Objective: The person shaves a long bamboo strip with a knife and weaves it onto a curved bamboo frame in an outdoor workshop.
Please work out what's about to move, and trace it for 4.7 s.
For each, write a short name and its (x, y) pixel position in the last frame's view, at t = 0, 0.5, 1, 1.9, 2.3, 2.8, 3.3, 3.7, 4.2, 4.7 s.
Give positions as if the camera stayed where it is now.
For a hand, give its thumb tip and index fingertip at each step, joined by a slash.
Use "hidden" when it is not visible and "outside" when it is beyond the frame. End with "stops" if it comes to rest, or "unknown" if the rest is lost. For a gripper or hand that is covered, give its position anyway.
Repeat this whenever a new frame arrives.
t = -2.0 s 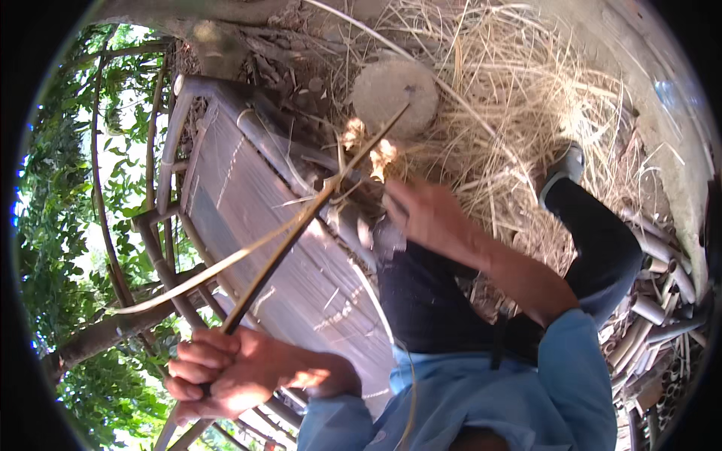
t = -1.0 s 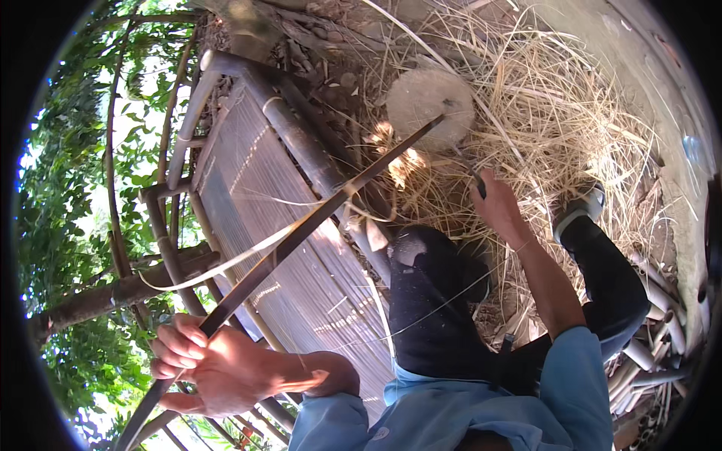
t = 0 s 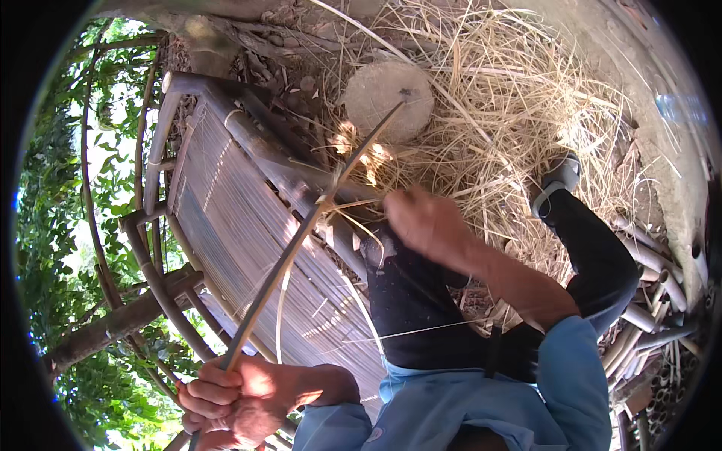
long knife with black handle: (344, 189) (442, 122) (257, 294) (353, 155) (429, 129) (267, 314) (316, 196) (395, 127) (395, 143) (305, 237)
long bamboo strip: (284, 262) (282, 243) (273, 279) (291, 231) (272, 258) (282, 299) (278, 293) (304, 255) (292, 266) (289, 296)
left hand: outside/(216, 421) (172, 437)/(169, 403) outside/(189, 423) (158, 420)/(185, 410) (176, 448)/(177, 422) outside/(229, 445) outside/(225, 444) outside outside (218, 442)/(243, 435)
right hand: (397, 211)/(398, 204) (456, 156)/(458, 147) (361, 284)/(370, 274) (408, 176)/(407, 169) (450, 163)/(453, 152) (370, 305)/(381, 295) (390, 243)/(392, 234) (437, 159)/(434, 150) (419, 170)/(426, 163) (388, 255)/(388, 245)

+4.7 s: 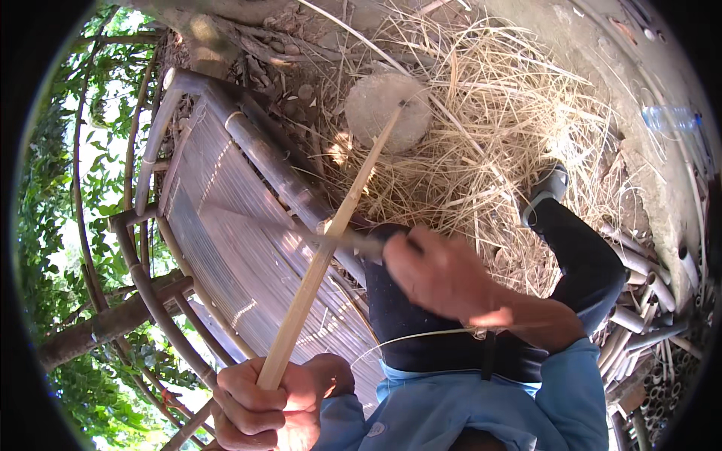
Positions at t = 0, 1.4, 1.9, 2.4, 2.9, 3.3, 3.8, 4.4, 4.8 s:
long knife with black handle: (316, 238) (347, 128) (521, 30) hidden (177, 318) (203, 356) (159, 318) (185, 335) (191, 331)
long bamboo strip: (307, 291) (241, 263) hidden (94, 425) (249, 409) (300, 419) (282, 395) (280, 394) (281, 386)
right hand: (396, 257)/(396, 246) (421, 164)/(420, 154) (536, 88)/(558, 95) unknown

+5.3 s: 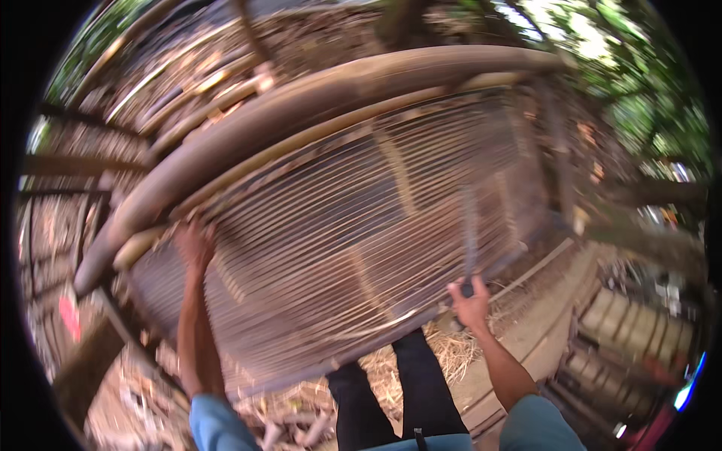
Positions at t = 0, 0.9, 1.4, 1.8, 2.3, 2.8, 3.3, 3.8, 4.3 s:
long knife with black handle: (470, 248) (513, 133) (536, 147) (568, 150) (573, 156) (606, 167) (593, 147) (631, 179) (624, 166)
long bamboo strip: (288, 169) (396, 123) (431, 117) (474, 139) (478, 158) (492, 144) (500, 135) (506, 145) (538, 147)
left hand: (217, 217)/(205, 202) (352, 141)/(344, 131) (441, 125)/(429, 113) (474, 148)/(456, 151) (481, 162)/(468, 159) (492, 141)/(468, 157) (497, 131)/(476, 148) (502, 137)/(481, 155) (504, 139)/(481, 158)
right hand: (455, 284)/(463, 283) (511, 159)/(517, 147) (540, 183)/(546, 169) (569, 187)/(573, 172) (578, 192)/(580, 177) (593, 198)/(599, 188) (584, 192)/(593, 178) (615, 171)/(607, 171) (608, 148)/(606, 156)

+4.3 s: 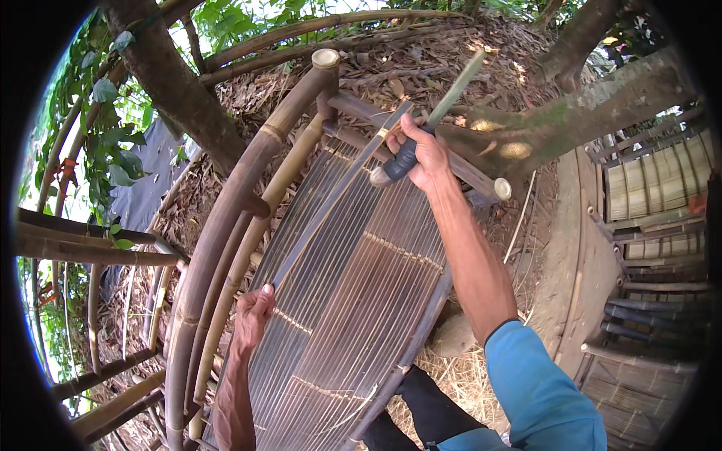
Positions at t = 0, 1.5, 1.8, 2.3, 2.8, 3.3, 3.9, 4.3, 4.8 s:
long knife with black handle: (440, 110) (327, 211) (337, 230) (337, 230) (337, 230) (337, 230) (337, 230) (337, 230) (325, 227)
long bamboo strip: (282, 271) (239, 280) (234, 283) (230, 284) (230, 287) (231, 289) (237, 300) (241, 298) (216, 300)
left hand: (264, 283)/(264, 313) (238, 315)/(235, 317) (234, 316)/(233, 323) (236, 317)/(234, 323) (237, 319)/(234, 323) (238, 317)/(235, 321) (243, 309)/(240, 315) (244, 308)/(240, 309) (243, 310)/(241, 315)
right hand: (400, 119)/(410, 126) (348, 226)/(347, 208) (278, 233)/(277, 224) (266, 235)/(274, 228) (267, 235)/(279, 227) (267, 234)/(279, 226) (273, 224)/(289, 213) (275, 220)/(293, 211) (354, 242)/(351, 212)

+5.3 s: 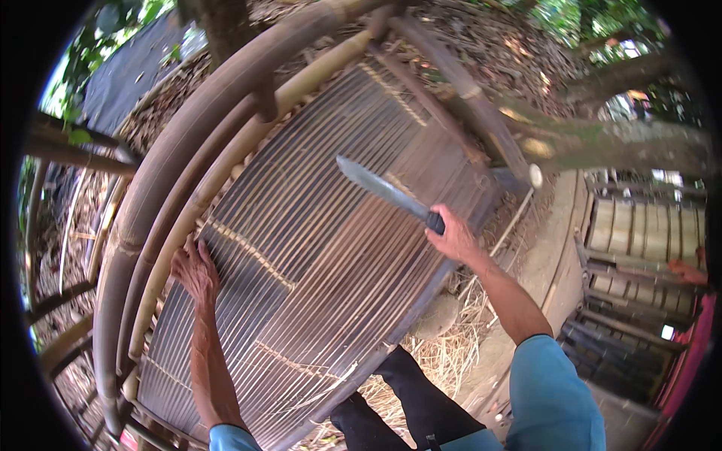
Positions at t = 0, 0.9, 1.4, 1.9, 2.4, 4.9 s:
long knife with black handle: (389, 194) (449, 384) (435, 325) (436, 342) (445, 392) hidden
long bamboo strip: (214, 216) (342, 287) hidden hidden hidden hidden
long bamboo strip: (510, 228) (510, 228) (510, 228) (508, 307) (554, 232) hidden
left hand: (205, 243)/(196, 239) (404, 373)/(399, 374) (411, 370)/(409, 370) (448, 351)/(447, 350) (597, 327)/(583, 324) unknown
right hand: (427, 232)/(433, 210) (428, 402)/(431, 403) (416, 337)/(424, 339) (417, 362)/(422, 364) (426, 409)/(435, 410) (391, 420)/(390, 417)

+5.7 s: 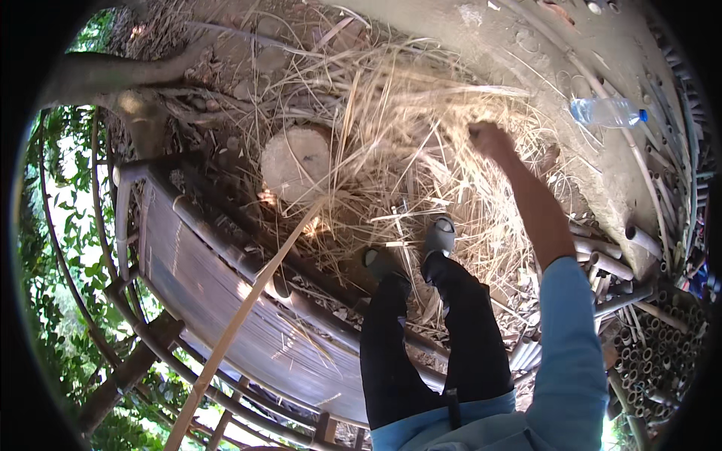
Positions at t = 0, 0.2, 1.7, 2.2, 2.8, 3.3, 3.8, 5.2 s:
long knife with black handle: hidden (465, 132) (262, 372) (279, 413) (252, 346) (335, 209) (388, 181) (436, 83)
long bamboo strip: hidden (226, 350) outside outside (285, 432) (265, 329) (219, 325) (247, 295)
right hand: (470, 139)/(469, 131) (470, 144)/(471, 132) (326, 385)/(324, 377) (334, 406)/(335, 400) (324, 331)/(328, 321) (350, 219)/(358, 210) (416, 193)/(417, 180) (415, 99)/(410, 108)

